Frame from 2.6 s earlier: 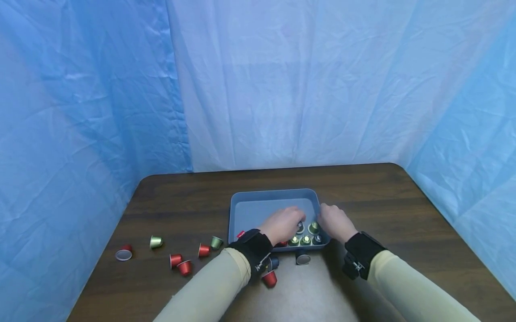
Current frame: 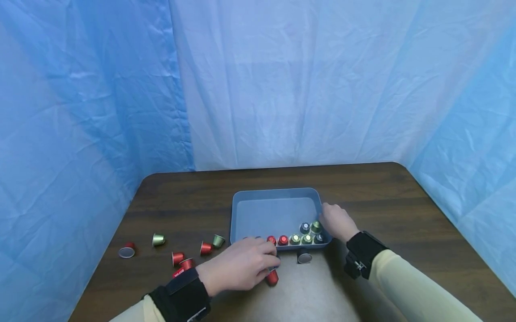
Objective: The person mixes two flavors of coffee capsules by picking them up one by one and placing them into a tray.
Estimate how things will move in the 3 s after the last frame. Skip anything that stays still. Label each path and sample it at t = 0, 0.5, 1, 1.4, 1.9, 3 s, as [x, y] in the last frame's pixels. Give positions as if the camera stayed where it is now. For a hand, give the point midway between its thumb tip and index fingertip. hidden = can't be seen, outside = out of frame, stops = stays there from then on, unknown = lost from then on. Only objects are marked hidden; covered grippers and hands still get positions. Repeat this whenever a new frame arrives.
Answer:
red coffee capsule: [272, 278] [273, 281] [273, 284] [273, 286] [281, 275] [268, 229]
left hand: [273, 270] [273, 285] [272, 287] [274, 288] [281, 278] [269, 231]

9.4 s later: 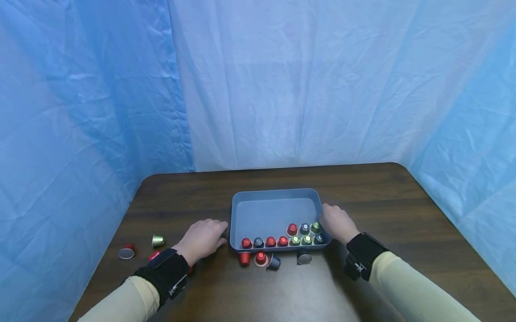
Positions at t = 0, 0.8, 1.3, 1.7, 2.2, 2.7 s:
green coffee capsule: hidden hidden [218, 233] [221, 225] [223, 217] [233, 211]
left hand: [224, 239] [221, 241] [220, 233] [221, 228] [224, 222] [234, 217]

